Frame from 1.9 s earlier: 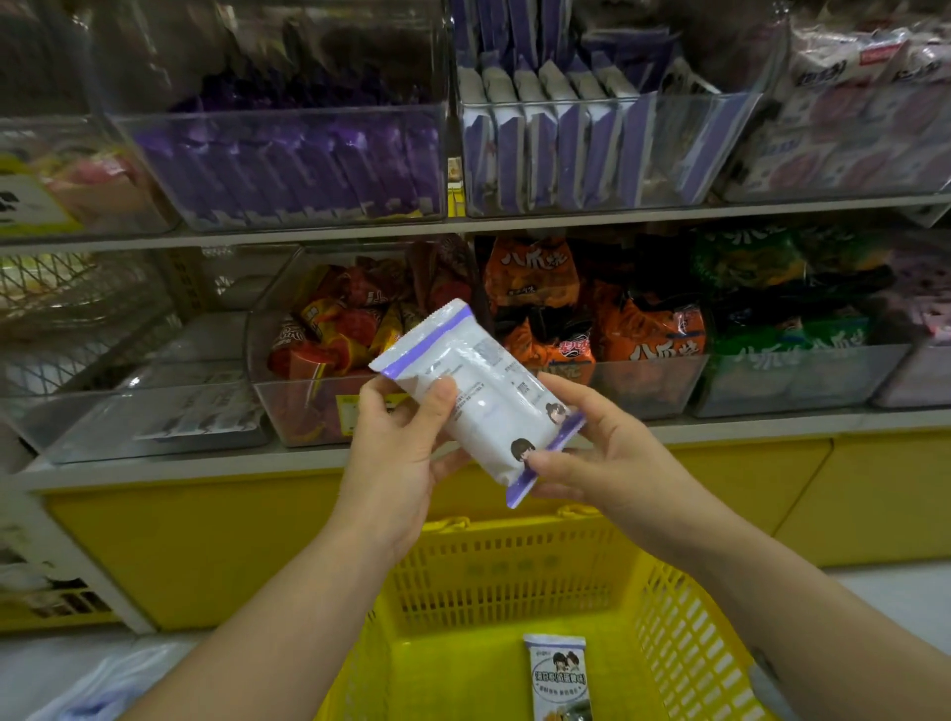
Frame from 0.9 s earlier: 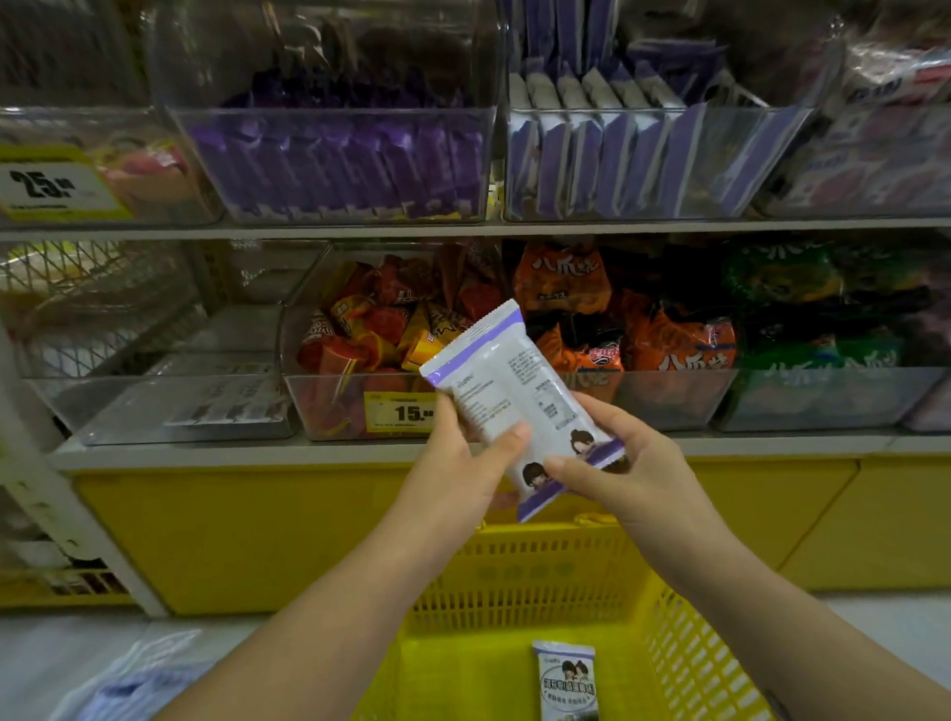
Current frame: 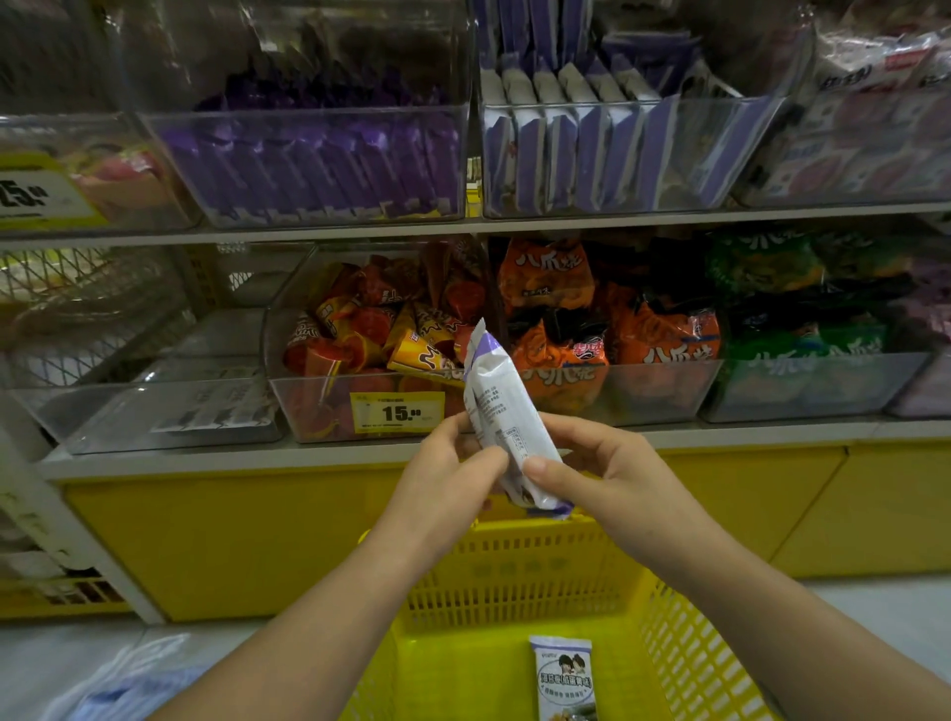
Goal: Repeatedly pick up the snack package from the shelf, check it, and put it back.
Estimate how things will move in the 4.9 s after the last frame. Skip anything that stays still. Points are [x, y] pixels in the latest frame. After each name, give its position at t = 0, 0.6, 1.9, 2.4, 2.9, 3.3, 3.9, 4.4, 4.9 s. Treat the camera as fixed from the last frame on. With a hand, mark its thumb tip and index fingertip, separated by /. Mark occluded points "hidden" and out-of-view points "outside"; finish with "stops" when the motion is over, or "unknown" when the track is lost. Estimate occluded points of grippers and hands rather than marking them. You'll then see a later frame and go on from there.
white and purple seaweed roll packet: [510, 421] [537, 401] [734, 14] [672, 85] [657, 115] [654, 122] [679, 141] stops
white and purple seaweed roll packet: [721, 134] [721, 134] [721, 134] [721, 134] [721, 134] [712, 122] [740, 40] outside [554, 307]
left hand: [515, 450]/[508, 415] [514, 419]/[511, 382] outside [709, 51]/[690, 18] [683, 111]/[664, 119] [671, 89]/[658, 116] [672, 88]/[661, 119] outside/[645, 44] [568, 328]/[542, 256]
right hand: [519, 461]/[507, 411] [568, 424]/[534, 394] [707, 36]/outside [752, 94]/[736, 90] [744, 128]/[699, 114] [743, 117]/[721, 111] outside outside [627, 281]/[617, 228]

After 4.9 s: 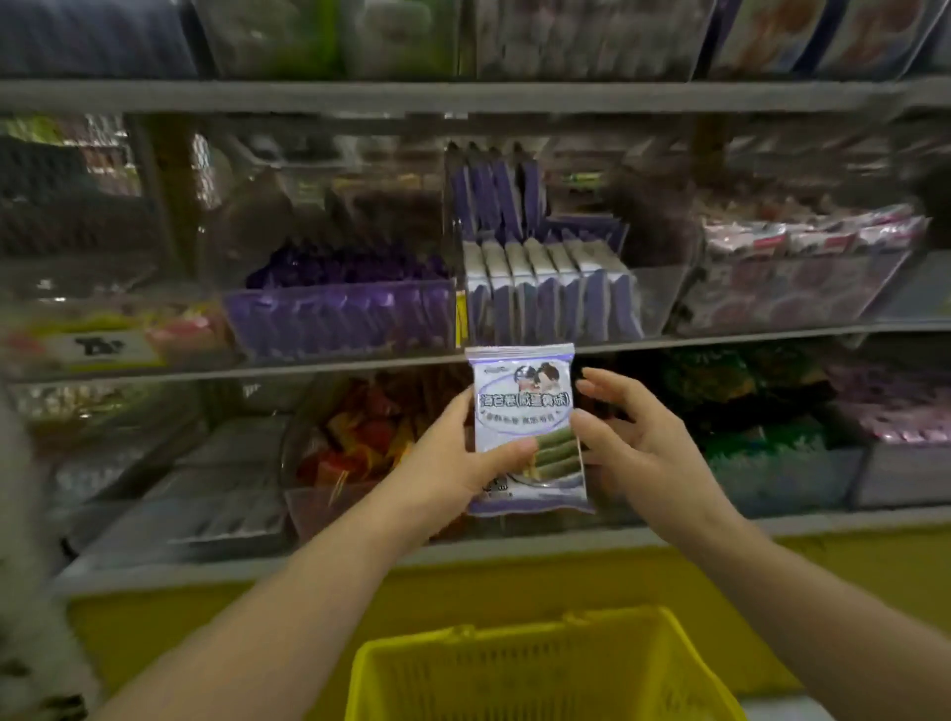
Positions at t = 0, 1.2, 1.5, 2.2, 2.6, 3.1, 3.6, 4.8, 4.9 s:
white and purple seaweed roll packet: [526, 430] [528, 588] [533, 578] [536, 536] [539, 518] [529, 546] [547, 537] [499, 481] [499, 483]
left hand: [537, 448]/[515, 388] [498, 523]/[518, 524] [489, 505]/[517, 499] [508, 551]/[527, 518] [494, 533]/[498, 483] [522, 533]/[534, 502] [529, 539]/[524, 490] [481, 499]/[475, 458] [483, 499]/[474, 459]
right hand: [571, 419]/[565, 375] [540, 519]/[509, 526] [555, 497]/[516, 508] [550, 529]/[515, 540] [549, 517]/[525, 518] [544, 510]/[550, 487] [544, 509]/[555, 433] [554, 520]/[545, 476] [546, 533]/[542, 478]

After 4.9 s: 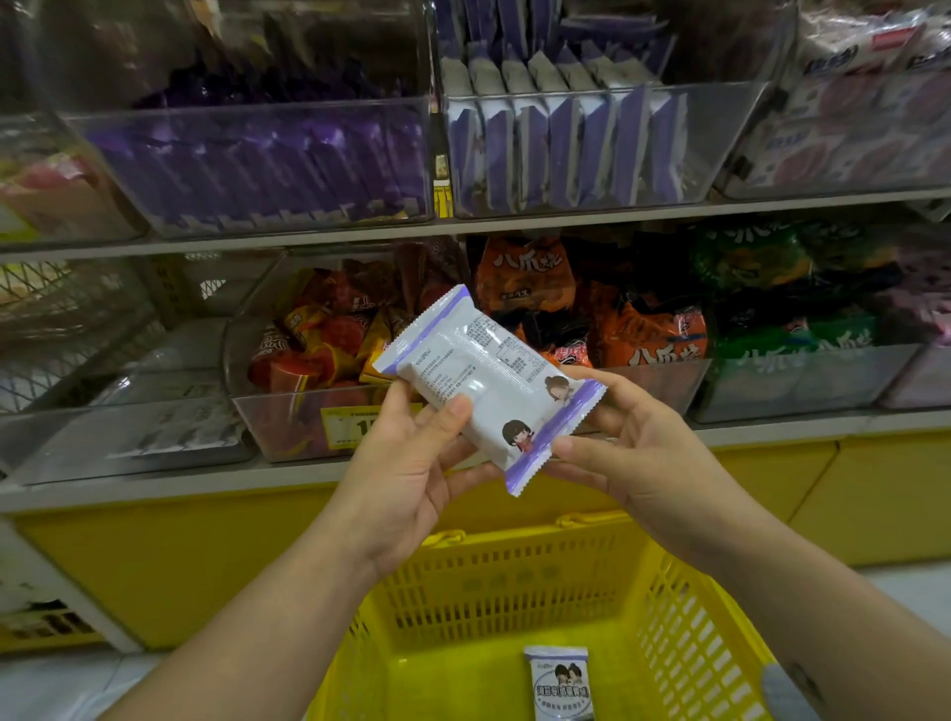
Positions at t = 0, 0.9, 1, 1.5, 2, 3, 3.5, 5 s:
white and purple seaweed roll packet: [490, 387] [513, 423] [519, 438] [546, 444] [680, 232] [697, 87] [672, 128] [686, 128]
white and purple seaweed roll packet: [612, 25] [612, 25] [612, 25] [612, 25] [612, 25] [612, 25] [612, 25] outside
left hand: [469, 407]/[460, 358] [529, 463]/[479, 342] [544, 483]/[492, 348] [510, 436]/[478, 355] [725, 205]/[585, 128] [656, 57]/[638, 90] [641, 79]/[630, 83] [671, 73]/[680, 78]
right hand: [550, 447]/[546, 380] [534, 507]/[509, 411] [530, 523]/[510, 390] [548, 476]/[516, 445] [770, 212]/[750, 91] [683, 42]/[667, 43] [679, 85]/[657, 80] outside

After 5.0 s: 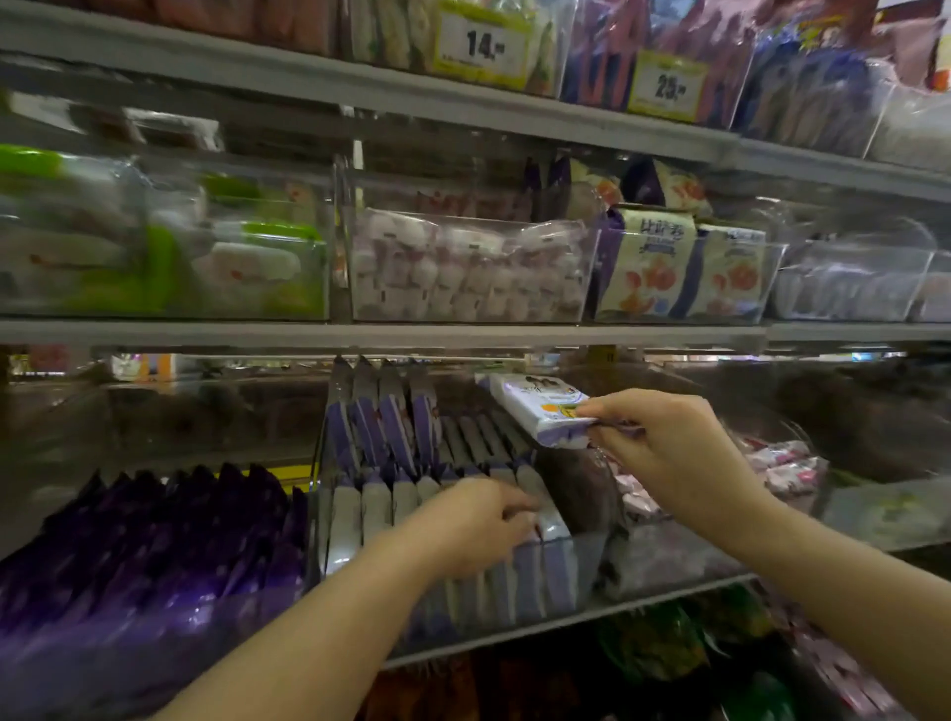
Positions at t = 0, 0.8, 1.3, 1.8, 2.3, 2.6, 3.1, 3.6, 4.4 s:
white and purple seaweed roll packet: [547, 409] outside outside outside outside outside outside outside outside
left hand: [534, 509]/[544, 499] outside outside outside outside outside outside outside outside
right hand: [592, 430]/[575, 410] outside outside outside outside outside outside outside outside

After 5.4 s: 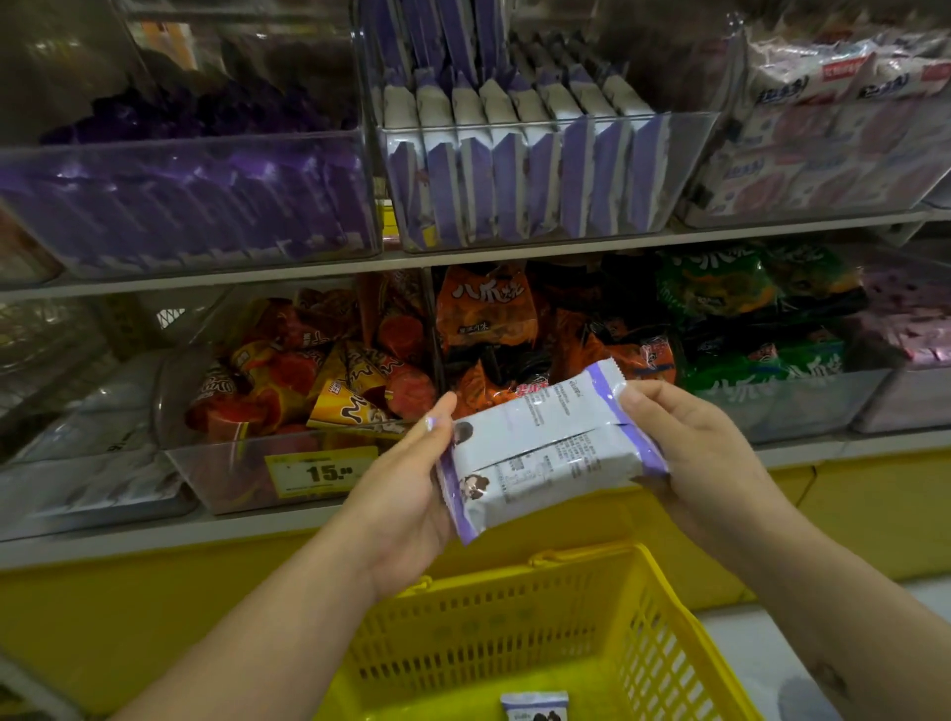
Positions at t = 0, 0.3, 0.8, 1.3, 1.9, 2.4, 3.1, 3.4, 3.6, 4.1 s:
white and purple seaweed roll packet: [547, 449] [565, 447] [579, 427] [601, 440] [569, 477] [564, 488] [590, 251] outside outside [686, 38]
left hand: [454, 414]/[473, 386] [491, 455]/[515, 451] [512, 460]/[489, 399] [575, 498]/[564, 469] [553, 508]/[523, 410] [527, 430]/[536, 468] [601, 272]/[534, 172] outside outside [658, 120]/[656, 134]
right hand: [619, 391]/[592, 410] [625, 414]/[616, 421] [657, 369]/[608, 380] [619, 397]/[587, 366] [568, 423]/[529, 394] [571, 426]/[516, 418] [563, 370]/[580, 181] [704, 59]/outside outside outside

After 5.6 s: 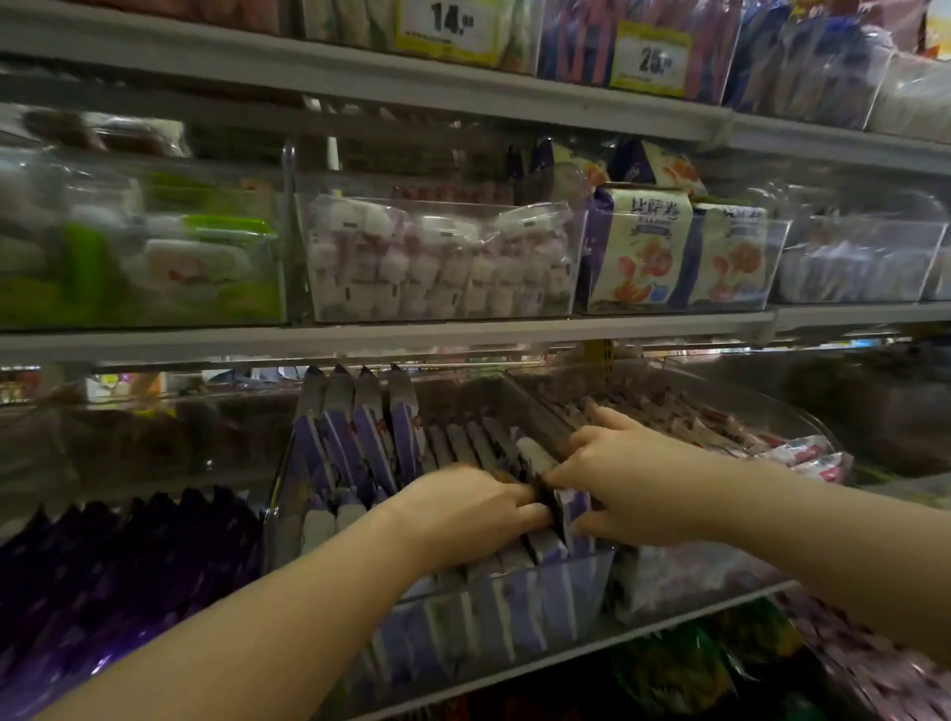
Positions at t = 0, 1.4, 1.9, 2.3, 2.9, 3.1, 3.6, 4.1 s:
bunch of purple and white snack packets: [360, 434] [391, 415] [482, 407] [469, 412] [476, 408] stops
left hand: [520, 516]/[550, 505] [372, 419]/[384, 398] [474, 413]/[479, 375] [464, 442]/[444, 368] [345, 428]/[357, 414] [311, 433]/[333, 422] [308, 436]/[321, 416] [309, 431]/[319, 424]
right hand: [564, 513]/[539, 479] [384, 444]/[392, 381] [482, 429]/[488, 360] [492, 434]/[467, 365] [403, 450]/[395, 446] [345, 473]/[347, 476] [328, 490]/[324, 500] [321, 435]/[317, 435]

